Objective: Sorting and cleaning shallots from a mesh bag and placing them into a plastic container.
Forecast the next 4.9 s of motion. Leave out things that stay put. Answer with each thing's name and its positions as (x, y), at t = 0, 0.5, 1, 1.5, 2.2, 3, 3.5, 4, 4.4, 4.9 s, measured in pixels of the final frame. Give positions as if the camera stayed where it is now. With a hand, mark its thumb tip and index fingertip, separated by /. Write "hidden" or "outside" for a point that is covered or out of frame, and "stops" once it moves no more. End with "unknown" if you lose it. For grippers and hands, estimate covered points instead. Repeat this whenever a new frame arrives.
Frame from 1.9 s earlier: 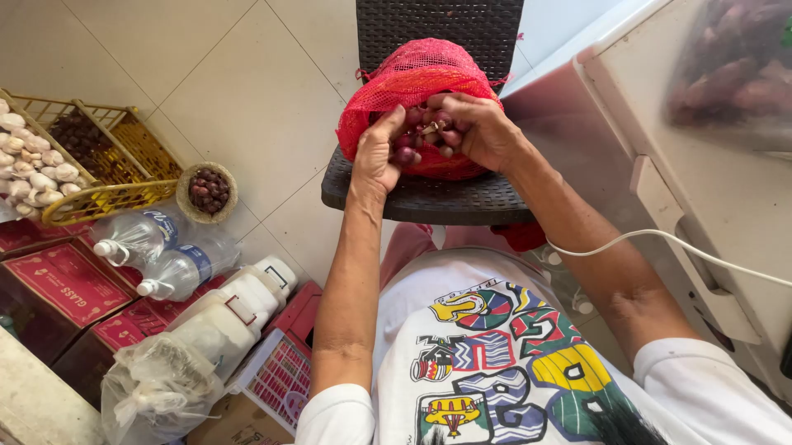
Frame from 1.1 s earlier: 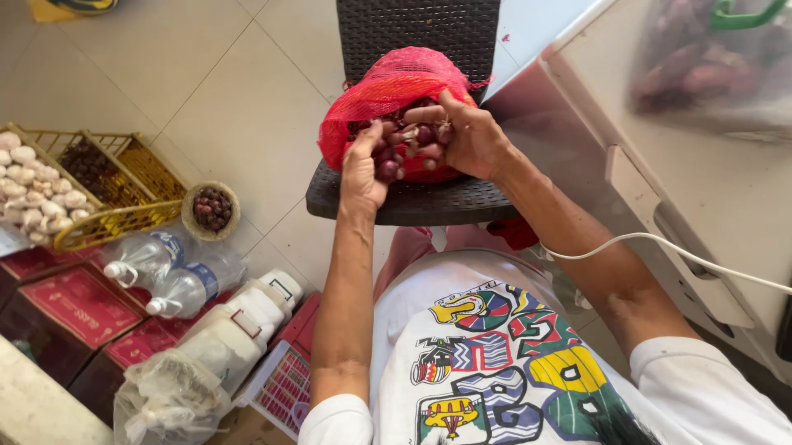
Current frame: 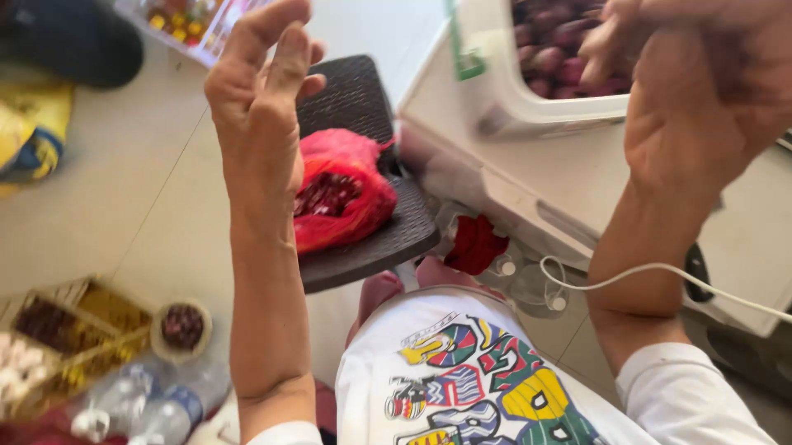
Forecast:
red mesh bag: (337, 189) (316, 191) (323, 188) (322, 191) (315, 189) (325, 182) (328, 177) (343, 175) (346, 173) (350, 173)
left hand: (297, 32)/(302, 11) (274, 232)/(269, 204) (276, 238)/(257, 193) (276, 239)/(260, 195) (271, 244)/(255, 201) (282, 216)/(263, 173) (280, 226)/(262, 182) (308, 174)/(321, 170) (343, 194)/(336, 170) (344, 205)/(341, 188)
right hand: (678, 28)/(701, 18) (335, 209)/(309, 213) (307, 213)/(291, 197) (319, 242)/(302, 236) (319, 215)/(311, 208) (338, 209)/(315, 178) (337, 181)/(324, 159) (336, 174)/(329, 165) (342, 174)/(337, 167) (344, 167)/(338, 162)

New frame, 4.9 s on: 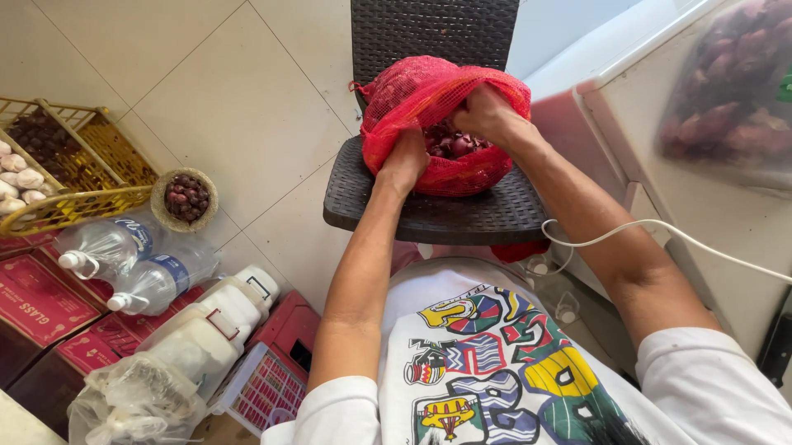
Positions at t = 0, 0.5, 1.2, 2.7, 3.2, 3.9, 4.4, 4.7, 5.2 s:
red mesh bag: (443, 124) (436, 120) (430, 119) (440, 116) (443, 112) (444, 114) (449, 109) stops
left hand: (419, 154)/(421, 134) (413, 140)/(416, 130) (404, 122)/(408, 104) (415, 122)/(422, 122) (439, 131)/(429, 103) (423, 117)/(423, 112) (436, 118)/(443, 122) (435, 126)/(441, 125) (442, 122)/(450, 136)
right hand: (458, 119)/(449, 109) (452, 144)/(446, 124) (435, 143)/(441, 131) (448, 124)/(449, 120) (449, 127)/(450, 114) (460, 127)/(456, 126) (466, 113)/(458, 118) (465, 125)/(466, 116) (496, 87)/(460, 115)

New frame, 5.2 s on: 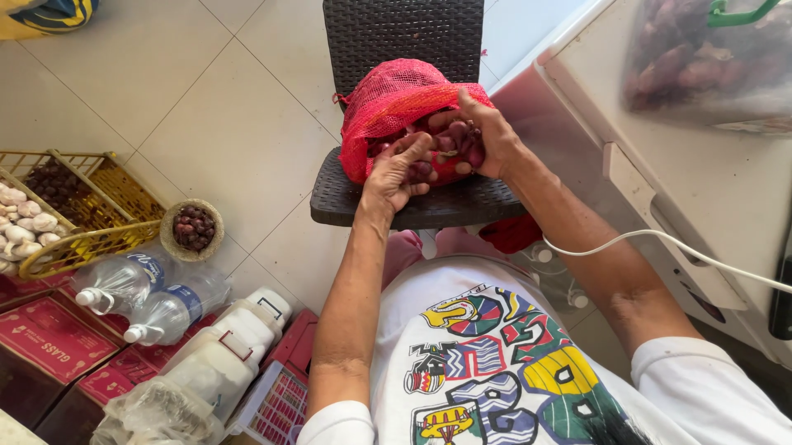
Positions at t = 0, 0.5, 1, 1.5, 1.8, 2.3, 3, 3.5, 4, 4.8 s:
red mesh bag: (412, 121) (412, 121) (412, 121) (412, 121) (412, 121) (405, 138) (410, 133) (412, 136) (401, 139) (400, 142)
handful of shallots: (439, 151) (436, 152) (471, 144) outside hidden hidden hidden hidden hidden hidden
left hand: (416, 131)/(428, 143) (397, 120)/(416, 130) (440, 136)/(455, 123) outside outside (382, 154)/(388, 140) (393, 162)/(395, 158) (401, 157)/(405, 149) (410, 154)/(405, 140) (412, 139)/(411, 134)
right hand: (463, 90)/(434, 122) (478, 90)/(436, 120) (503, 146)/(500, 123) outside outside (488, 174)/(452, 168) (436, 165)/(429, 147) (440, 170)/(423, 148) (424, 164)/(415, 154) (422, 158)/(419, 146)

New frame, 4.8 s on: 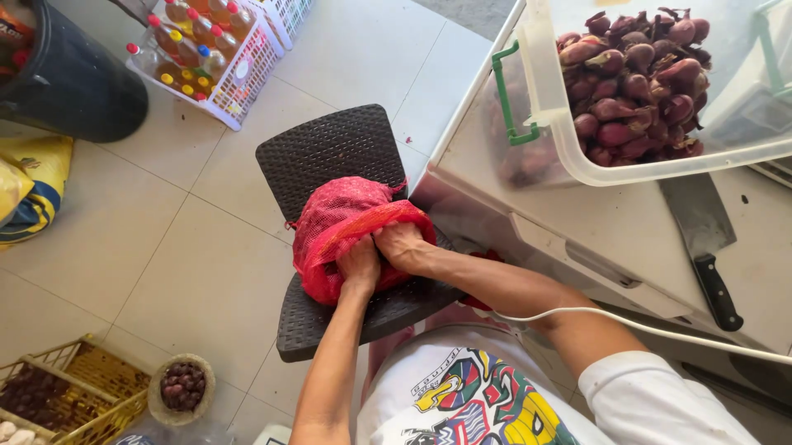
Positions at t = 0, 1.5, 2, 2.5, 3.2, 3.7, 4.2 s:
handful of shallots: hidden (374, 250) (373, 249) (377, 251) (377, 251) (379, 249) (397, 258)
left hand: (367, 231)/(366, 226) (356, 228)/(363, 235) (357, 233)/(365, 233) (356, 231)/(369, 239) (363, 230)/(375, 237) (355, 228)/(371, 231) (383, 235)/(386, 208)
right hand: (383, 243)/(377, 233) (375, 229)/(364, 221) (372, 217)/(370, 231) (372, 238)/(369, 234) (381, 235)/(376, 228) (392, 196)/(372, 224) (419, 250)/(400, 228)

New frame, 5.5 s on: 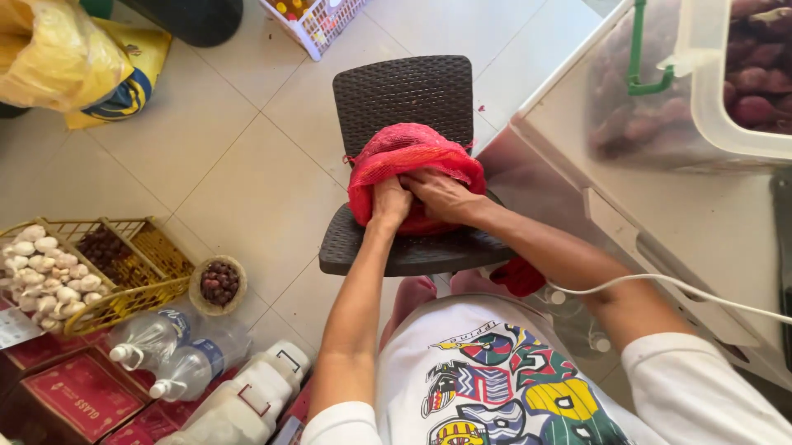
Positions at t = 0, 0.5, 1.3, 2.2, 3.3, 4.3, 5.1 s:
left hand: (405, 187)/(398, 161) (381, 175)/(384, 167) (392, 193)/(391, 173) (407, 194)/(410, 173) (423, 216)/(417, 189) (406, 180)/(409, 185) (413, 157)/(431, 168)
right hand: (427, 203)/(404, 181) (419, 187)/(410, 174) (430, 193)/(422, 169) (447, 184)/(440, 171) (430, 199)/(424, 182) (420, 193)/(424, 187) (428, 173)/(417, 169)

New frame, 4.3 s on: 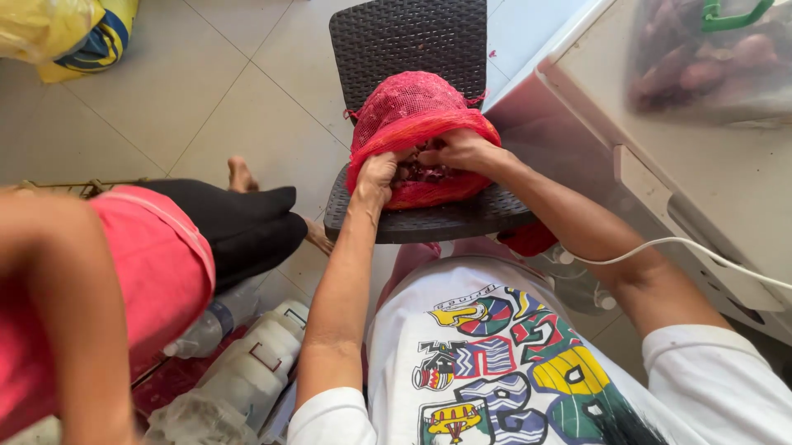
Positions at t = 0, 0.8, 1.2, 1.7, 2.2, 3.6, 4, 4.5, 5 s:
handful of shallots: (418, 163) (429, 158) (427, 155) (434, 149) (436, 149) (438, 158) (443, 159) (399, 160) (388, 171)
left hand: (408, 146)/(412, 151) (416, 121)/(435, 132) (397, 118)/(428, 132) (415, 126)/(432, 136) (421, 140)/(425, 138) (422, 130)/(440, 139) (431, 146)/(433, 136) (388, 139)/(401, 133) (390, 147)/(386, 132)
right hand: (424, 160)/(427, 153) (432, 139)/(421, 135) (431, 131)/(420, 123) (445, 112)/(438, 118) (453, 115)/(450, 119) (442, 139)/(444, 136) (469, 98)/(448, 123) (469, 148)/(457, 141) (445, 148)/(442, 139)

